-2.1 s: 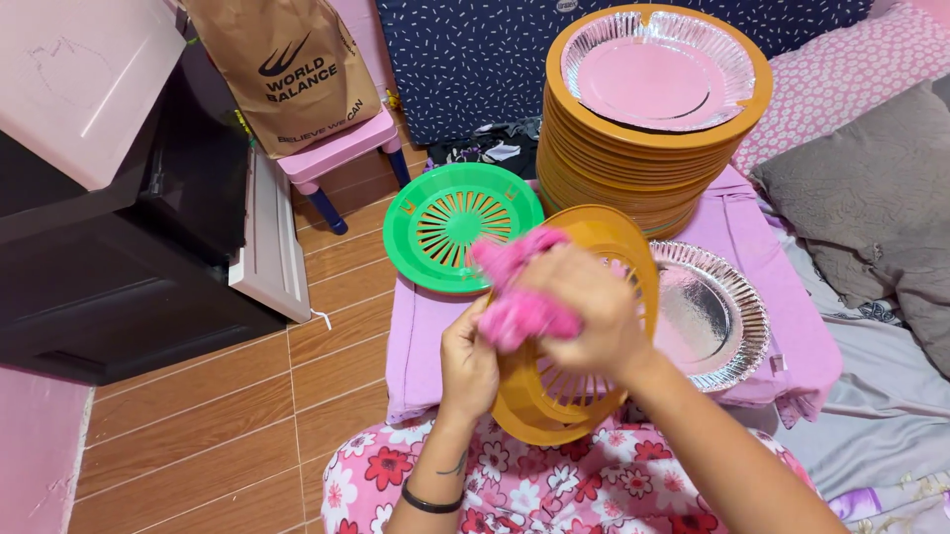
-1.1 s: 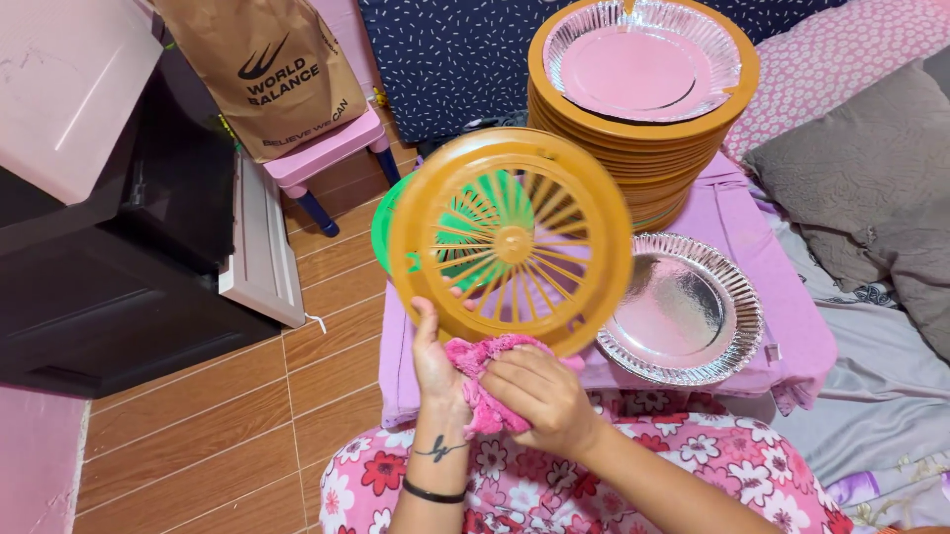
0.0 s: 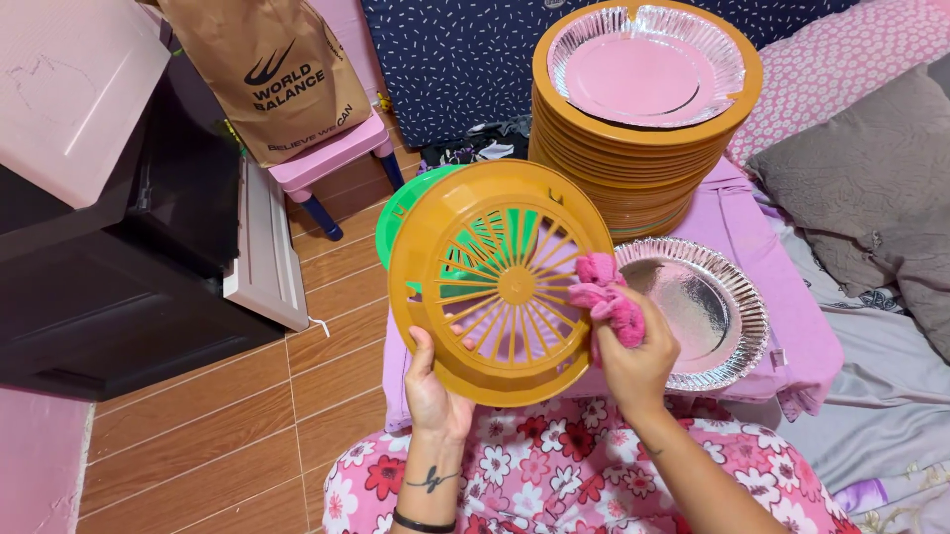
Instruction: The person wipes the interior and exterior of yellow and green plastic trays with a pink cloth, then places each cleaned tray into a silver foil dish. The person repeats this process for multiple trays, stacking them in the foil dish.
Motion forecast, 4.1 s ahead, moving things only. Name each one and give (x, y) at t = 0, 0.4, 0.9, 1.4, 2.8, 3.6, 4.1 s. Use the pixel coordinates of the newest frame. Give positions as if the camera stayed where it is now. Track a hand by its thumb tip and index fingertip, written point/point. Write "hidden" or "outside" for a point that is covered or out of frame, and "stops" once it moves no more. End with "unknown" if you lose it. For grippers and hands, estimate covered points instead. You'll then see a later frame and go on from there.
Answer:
yellow slotted plastic tray: (508, 285) (572, 341) (572, 313) (528, 283) (557, 310) (539, 286) (534, 299)
pink cloth: (609, 300) (546, 269) (480, 303) (632, 271) (508, 278) (492, 307) (599, 276)
left hand: (411, 328)/(445, 320) (486, 337)/(516, 346) (470, 326)/(492, 315) (431, 318)/(464, 309) (475, 336)/(503, 330) (450, 323)/(483, 313) (436, 342)/(466, 318)
right hand: (600, 309)/(616, 284) (560, 297)/(557, 261) (504, 327)/(497, 292) (626, 283)/(637, 257) (511, 301)/(511, 267) (510, 331)/(499, 295) (603, 281)/(612, 255)

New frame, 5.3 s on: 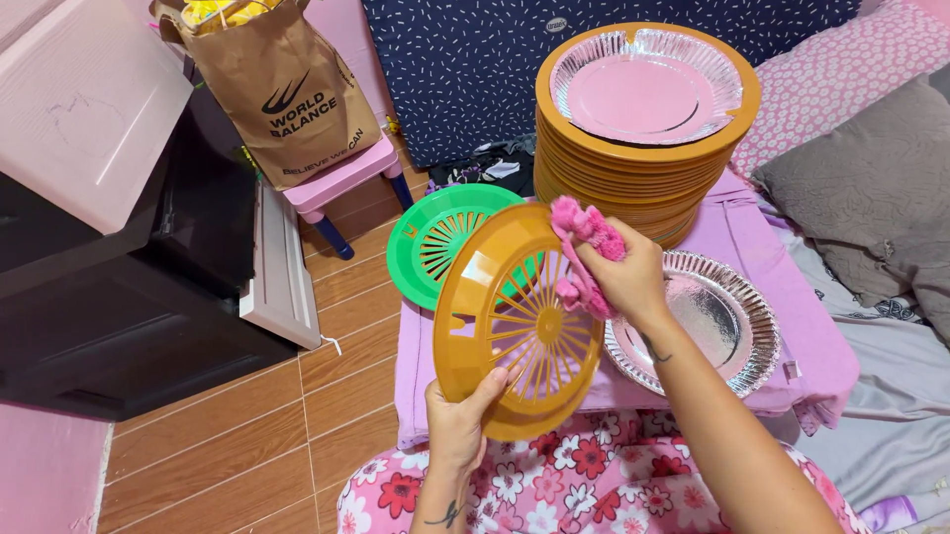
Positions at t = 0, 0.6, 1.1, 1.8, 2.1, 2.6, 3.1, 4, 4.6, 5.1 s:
yellow slotted plastic tray: (527, 323) (506, 296) (504, 301) (486, 277) (484, 273) (471, 279) (485, 292) (477, 281) (477, 291) (474, 284)
pink cloth: (586, 252) (489, 386) (640, 265) (496, 390) (551, 335) (546, 343) (572, 331) (506, 389) (517, 397) (526, 391)
left hand: (497, 373)/(492, 353) (392, 348)/(444, 324) (390, 350)/(430, 329) (462, 338)/(506, 311) (421, 341)/(480, 310) (427, 355)/(466, 317) (419, 350)/(464, 324) (432, 355)/(480, 323) (452, 362)/(518, 348) (424, 362)/(479, 339)
right hand: (574, 245)/(583, 230) (497, 416)/(483, 392) (629, 263)/(615, 253) (505, 416)/(497, 376) (555, 357)/(545, 324) (559, 379)/(537, 337) (589, 355)/(572, 327) (526, 418)/(506, 380) (543, 417)/(523, 382) (544, 413)/(527, 385)

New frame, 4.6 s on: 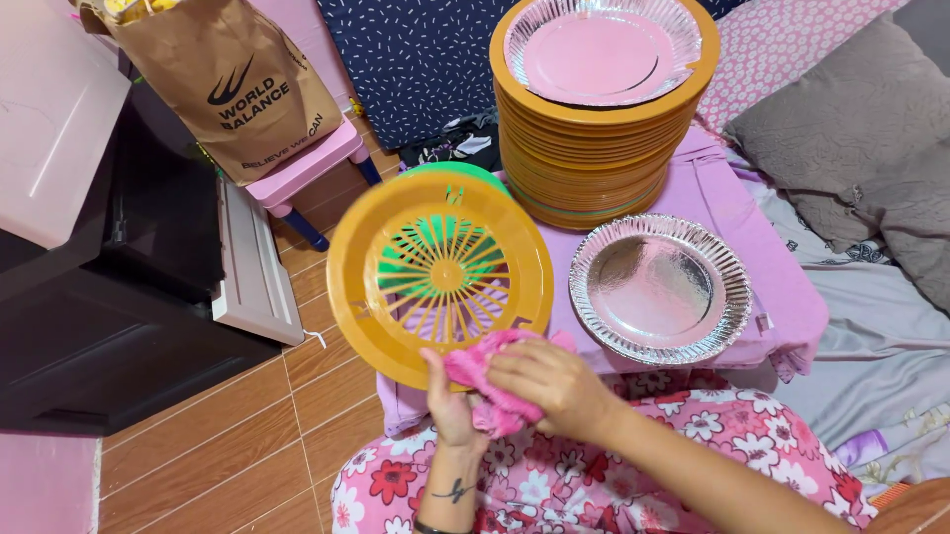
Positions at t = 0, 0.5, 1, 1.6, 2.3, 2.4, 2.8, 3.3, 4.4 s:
yellow slotted plastic tray: (444, 277) (441, 270) (466, 280) (561, 324) (532, 317) (513, 298) (422, 258) stops
pink cloth: (491, 381) (500, 375) (545, 322) (453, 279) (466, 317) (462, 362) (740, 278) (586, 306) (613, 294)
left hand: (424, 351)/(491, 331) (396, 354)/(452, 326) (457, 369)/(485, 352) (533, 423)/(551, 396) (529, 408)/(536, 390) (510, 400)/(515, 373) (430, 296)/(426, 281) (583, 332)/(565, 315) (605, 337)/(566, 290)
right hand: (520, 399)/(496, 366) (520, 395)/(501, 369) (561, 344)/(545, 312) (475, 306)/(463, 251) (493, 341)/(472, 301) (496, 377)/(473, 348) (750, 272)/(744, 254) (603, 325)/(594, 308) (600, 301)/(596, 290)

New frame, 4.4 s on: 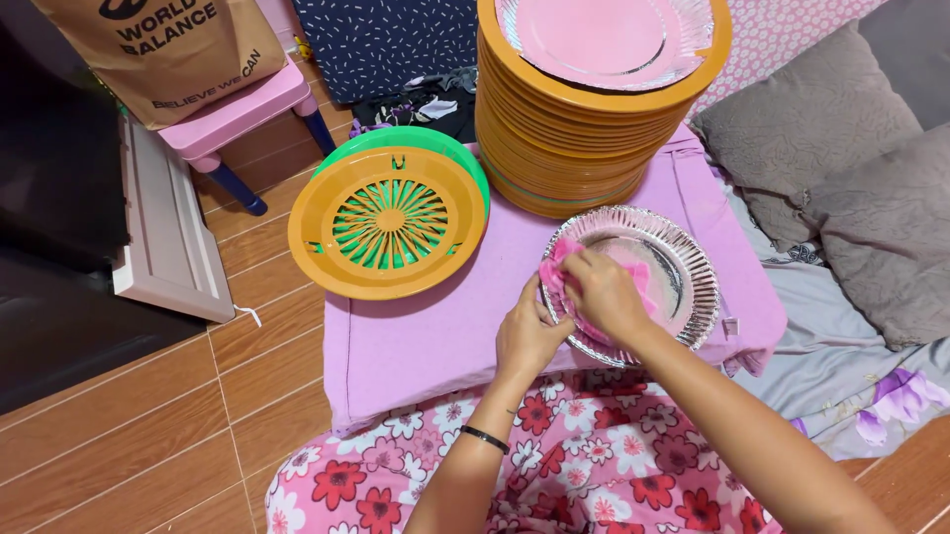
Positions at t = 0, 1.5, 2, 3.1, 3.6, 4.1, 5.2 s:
pink cloth: (582, 277) (735, 224) (632, 243) (606, 319) (627, 292) (679, 282) (604, 312)
left hand: (571, 321)/(534, 270) (553, 311)/(528, 273) stops
right hand: (568, 283)/(566, 271) (699, 225)/(703, 210) (611, 258)/(604, 241) (603, 345)/(596, 323) (624, 294)/(628, 287) (672, 282)/(687, 276) (568, 330)/(568, 300)

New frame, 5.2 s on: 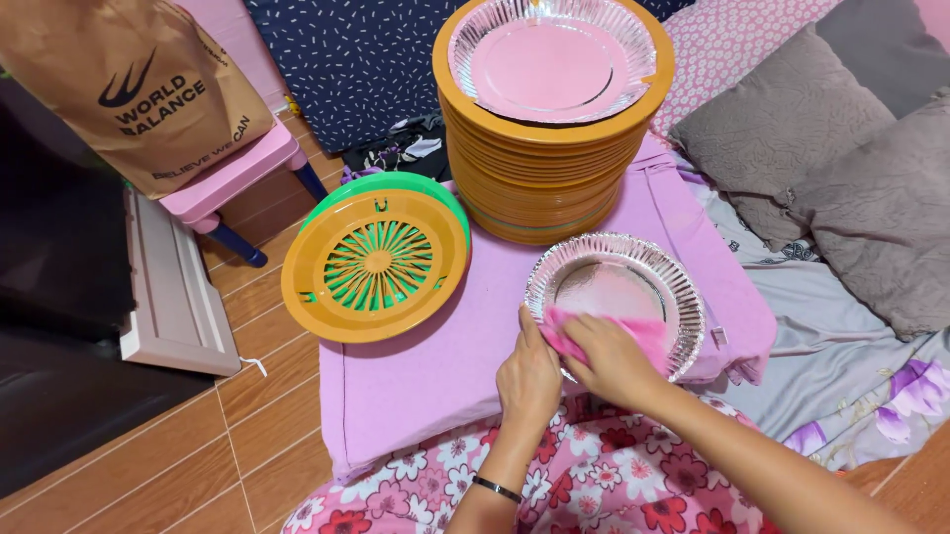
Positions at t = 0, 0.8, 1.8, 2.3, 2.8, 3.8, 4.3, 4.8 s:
yellow slotted plastic tray: (376, 264) (376, 264) (376, 264) (376, 264) (357, 250) (417, 293) (462, 305) (525, 322)
pink cloth: (601, 337) (647, 249) (587, 363) (635, 299) (450, 429) (450, 424) (450, 424) hidden
silver foil plate: (615, 311) (621, 314) (623, 317) (621, 314) (621, 314) (630, 290) (684, 276) (559, 321)
left hand: (548, 344)/(519, 304) (553, 347)/(524, 306) (556, 346)/(525, 306) (520, 331)/(494, 306) (332, 307)/(310, 334) (365, 375)/(357, 368) (442, 408)/(400, 354) (496, 420)/(460, 360)
right hand: (567, 358)/(564, 328) (621, 253)/(619, 233) (581, 359)/(586, 342) (632, 287)/(634, 261) (512, 361)/(508, 314) (698, 267)/(716, 268) (783, 281)/(786, 292) (631, 298)/(650, 295)

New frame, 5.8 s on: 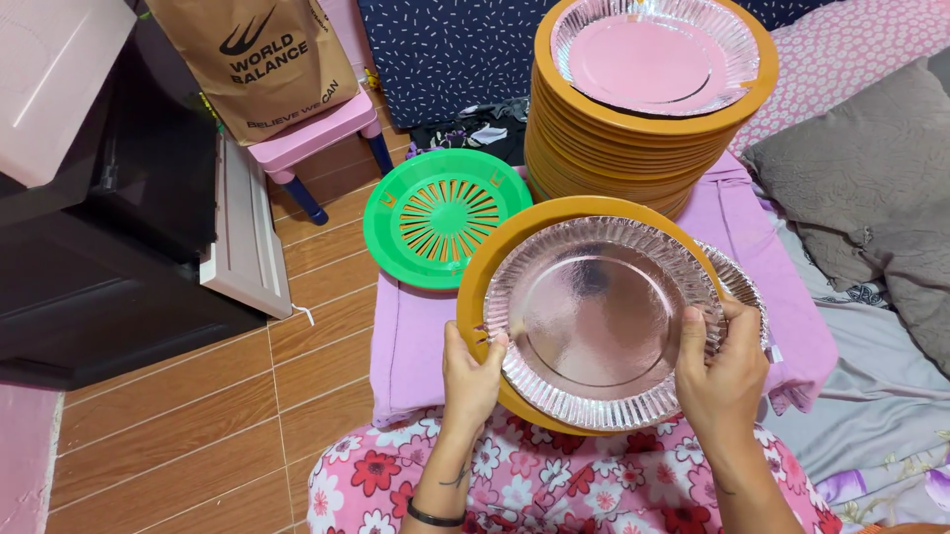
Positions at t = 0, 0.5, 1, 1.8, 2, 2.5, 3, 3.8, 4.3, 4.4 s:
yellow slotted plastic tray: (585, 313) (602, 320) (583, 345) (615, 348) (612, 344) (599, 345) (610, 323) (600, 355) (600, 363) (597, 373)
silver foil plate: (604, 322) (607, 326) (589, 351) (619, 355) (619, 355) (607, 353) (616, 327) (601, 360) (603, 367) (600, 378)
left hand: (505, 333)/(485, 318) (531, 366)/(497, 337) (534, 276)/(523, 269) (540, 267)/(544, 283) (540, 273)/(547, 290) (555, 295)/(543, 265) (536, 314)/(522, 272) (586, 258)/(575, 267) (584, 269)/(571, 272) (585, 269)/(571, 269)
right hand: (690, 310)/(713, 306) (676, 308)/(687, 316) (639, 301)/(654, 291) (621, 290)/(674, 290) (617, 293)/(679, 300) (610, 286)/(651, 287) (656, 273)/(665, 262) (595, 300)/(601, 285) (594, 296)/(619, 289) (588, 303)/(624, 285)

